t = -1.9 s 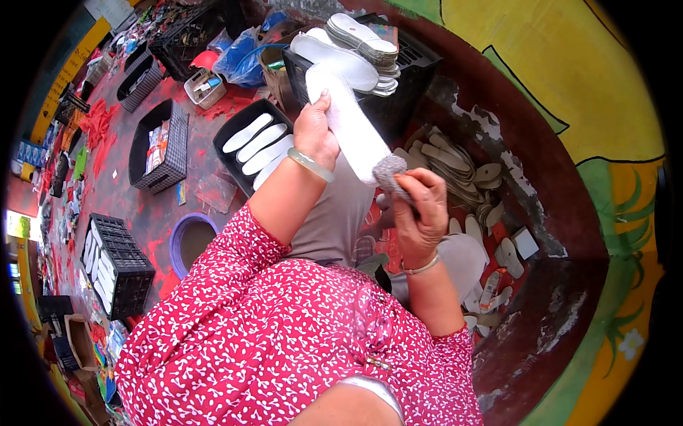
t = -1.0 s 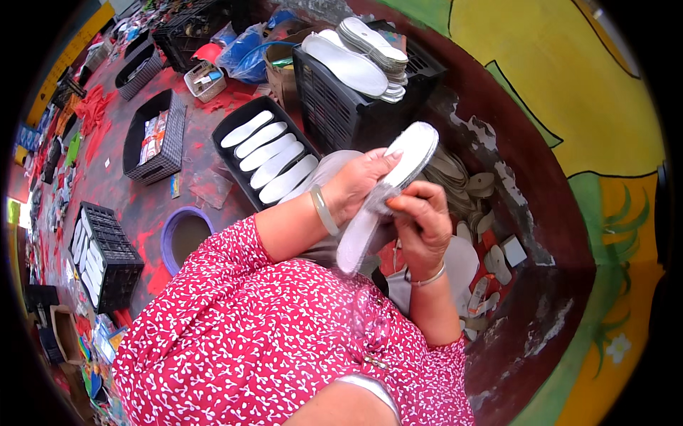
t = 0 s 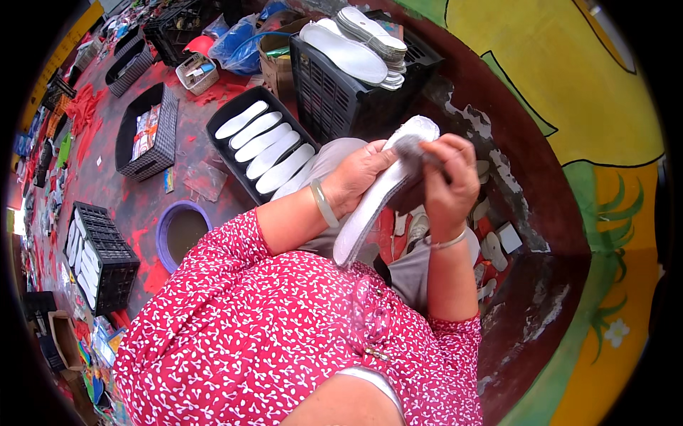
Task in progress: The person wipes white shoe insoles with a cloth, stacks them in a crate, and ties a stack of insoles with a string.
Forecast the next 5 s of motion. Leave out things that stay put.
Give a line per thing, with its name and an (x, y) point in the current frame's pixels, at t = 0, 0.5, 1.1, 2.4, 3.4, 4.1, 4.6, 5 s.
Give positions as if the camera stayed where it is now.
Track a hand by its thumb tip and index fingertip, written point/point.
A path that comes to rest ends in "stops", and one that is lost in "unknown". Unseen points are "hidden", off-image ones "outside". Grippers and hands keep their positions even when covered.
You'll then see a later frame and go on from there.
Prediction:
small stack of white insoles: (381, 190) (359, 155) (355, 159) (379, 162) (388, 168) (428, 173) (396, 172) (376, 134)
gray cloth: (409, 162) (360, 209) (439, 171) (390, 212) (472, 169) (447, 170) (427, 186) (377, 207)
left hand: (396, 146)/(412, 151) (361, 107)/(369, 119) (361, 118)/(367, 130) (377, 120)/(389, 126) (408, 146)/(404, 141) (412, 183)/(416, 177) (405, 133)/(407, 134) (373, 94)/(375, 101)
right hand: (429, 160)/(426, 144) (373, 218)/(366, 207) (462, 178)/(469, 152) (387, 207)/(400, 195) (494, 148)/(481, 125) (471, 149)/(464, 141) (451, 145)/(429, 139) (375, 184)/(367, 181)

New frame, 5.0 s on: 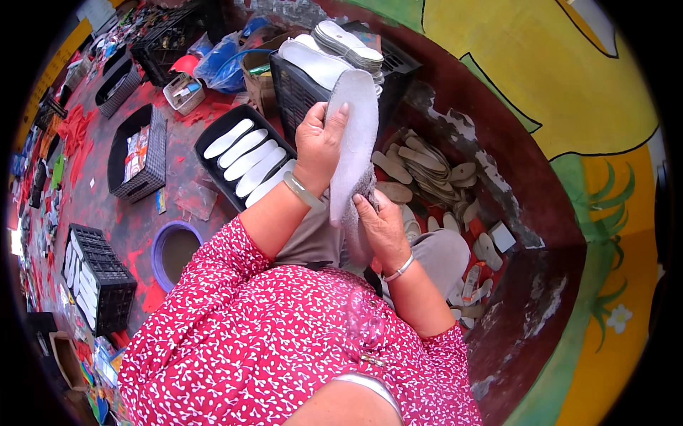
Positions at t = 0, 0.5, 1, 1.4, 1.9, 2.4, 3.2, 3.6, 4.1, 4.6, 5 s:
small stack of white insoles: (353, 147) (375, 141) (366, 145) (372, 147) (334, 119) (325, 109) (352, 132) (363, 145) (371, 171) (366, 209) (367, 218)
gray cloth: (360, 218) (375, 233) (436, 165) (406, 112) (342, 199) (389, 166) (412, 162) (405, 173) (424, 180) (416, 186) (401, 155)
left hand: (347, 107)/(350, 114) (364, 127)/(391, 140) (359, 125)/(374, 137) (366, 132)/(378, 133) (321, 104)/(337, 104) (315, 100)/(325, 93) (348, 122)/(358, 116) (362, 136)/(369, 128) (368, 167)/(378, 152) (372, 211)/(374, 173) (373, 214)/(380, 193)
right hand: (356, 196)/(349, 193) (386, 186)/(366, 190) (464, 146)/(450, 135) (397, 114)/(407, 115) (348, 216)/(340, 194) (397, 175)/(395, 153) (407, 181)/(410, 157) (415, 183)/(416, 165) (456, 160)/(439, 144) (413, 163)/(407, 155) (403, 163)/(395, 162)

